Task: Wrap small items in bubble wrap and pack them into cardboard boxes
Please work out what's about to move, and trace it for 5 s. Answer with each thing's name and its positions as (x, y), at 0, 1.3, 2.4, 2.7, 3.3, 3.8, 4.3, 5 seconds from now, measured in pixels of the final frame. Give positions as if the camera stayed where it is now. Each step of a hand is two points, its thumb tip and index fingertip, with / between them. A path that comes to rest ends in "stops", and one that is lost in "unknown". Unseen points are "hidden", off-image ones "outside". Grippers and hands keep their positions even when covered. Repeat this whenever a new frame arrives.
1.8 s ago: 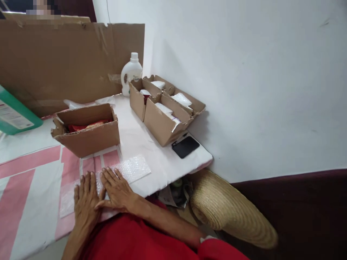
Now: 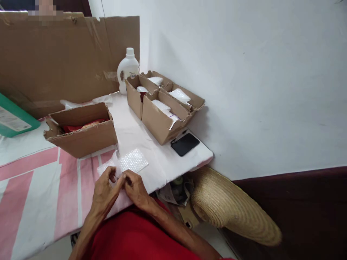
bubble wrap sheet: (123, 166) (128, 166) (127, 166) (128, 173) (134, 168) (135, 174) (134, 169) (84, 123)
left hand: (122, 175)/(118, 173) (122, 191)/(124, 177) (111, 184)/(121, 179) (117, 189)/(127, 185) (129, 180)/(136, 168) (135, 181)/(137, 166) (126, 172)/(134, 163) (84, 153)/(80, 141)
right hand: (119, 178)/(122, 185) (121, 175)/(125, 172) (128, 171)/(128, 152) (127, 205)/(126, 182) (138, 169)/(140, 161) (130, 178)/(132, 160) (137, 171)/(132, 165) (87, 121)/(85, 121)

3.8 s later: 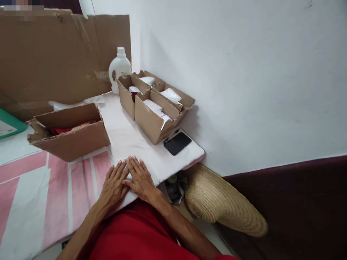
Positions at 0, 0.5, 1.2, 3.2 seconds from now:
bubble wrap sheet: (128, 176) (127, 171) (72, 125) (92, 134)
open cardboard box with red packets: (71, 133) (71, 133) (69, 134) (83, 137)
left hand: (128, 183)/(130, 167) (118, 174)/(126, 164) (73, 157)/(67, 145) unknown
right hand: (122, 179)/(125, 161) (130, 173)/(124, 167) (75, 123)/(73, 124) (111, 160)/(120, 137)

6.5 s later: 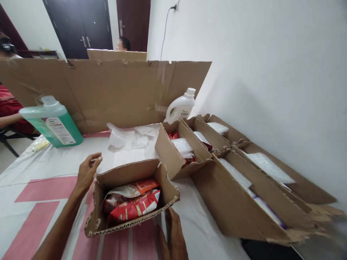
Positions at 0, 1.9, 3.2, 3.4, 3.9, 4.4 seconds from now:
open cardboard box with red packets: (132, 200) (128, 215) stops
bubble wrap sheet: (124, 138) outside outside outside outside outside
right hand: (162, 224)/(168, 204) outside outside outside outside outside

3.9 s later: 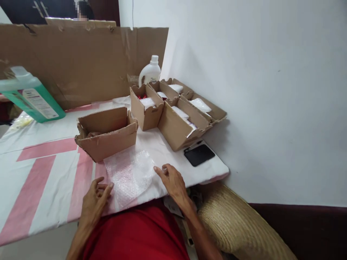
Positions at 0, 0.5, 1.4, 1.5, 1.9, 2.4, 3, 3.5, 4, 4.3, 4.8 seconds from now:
bubble wrap sheet: (130, 176) (130, 181) (125, 179) (125, 179) (122, 184) (125, 186) (128, 183) (128, 189) (126, 175) (126, 175) (132, 176)
left hand: (112, 184)/(104, 178) (108, 187)/(100, 176) (128, 177)/(121, 161) (127, 177)/(119, 161) (120, 181)/(107, 166) (120, 176)/(116, 161) (99, 212)/(107, 191) (104, 214)/(108, 195) (106, 187)/(105, 189) (107, 186)/(105, 187) (126, 183)/(127, 166)
right hand: (156, 168)/(160, 173) (154, 173)/(154, 173) (124, 174)/(131, 157) (125, 174)/(132, 156) (126, 173)/(134, 157) (127, 171)/(130, 156) (161, 200)/(146, 178) (154, 196)/(144, 184) (148, 171)/(150, 178) (146, 170)/(149, 176) (111, 193)/(118, 166)

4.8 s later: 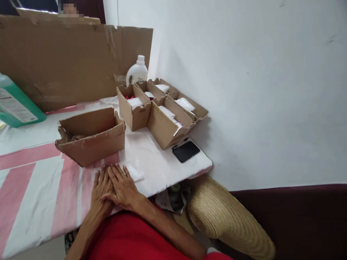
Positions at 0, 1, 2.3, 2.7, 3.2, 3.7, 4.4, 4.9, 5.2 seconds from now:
bubble wrap sheet: (122, 177) (128, 172) (132, 166) (134, 165) (134, 169) (132, 172) (135, 178) (136, 175) (135, 173)
left hand: (116, 184)/(116, 167) (113, 194)/(117, 181) (125, 173)/(122, 172) (131, 183)/(133, 173) (125, 180)/(129, 171) (126, 174)/(124, 161) (134, 183)/(135, 166) (131, 182)/(134, 166) (125, 182)/(135, 171)
right hand: (100, 196)/(106, 168) (126, 187)/(127, 171) (140, 172)/(141, 166) (140, 173)/(142, 163) (142, 176)/(140, 170) (140, 163)/(143, 165) (126, 185)/(133, 161) (133, 184)/(135, 164) (138, 177)/(134, 175)

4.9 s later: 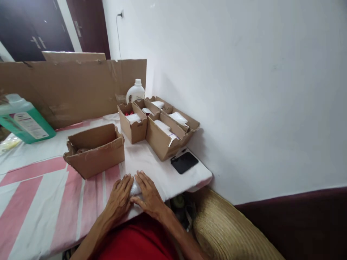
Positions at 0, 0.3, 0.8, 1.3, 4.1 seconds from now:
bubble wrap sheet: (134, 188) (133, 185) (90, 132) (97, 145) (153, 137)
left hand: (130, 195)/(133, 179) (124, 194)/(134, 184) (83, 135)/(88, 129) (97, 149)/(100, 153) (134, 137)/(131, 136)
right hand: (131, 197)/(133, 176) (136, 189)/(133, 187) (95, 135)/(98, 136) (103, 151)/(104, 149) unknown

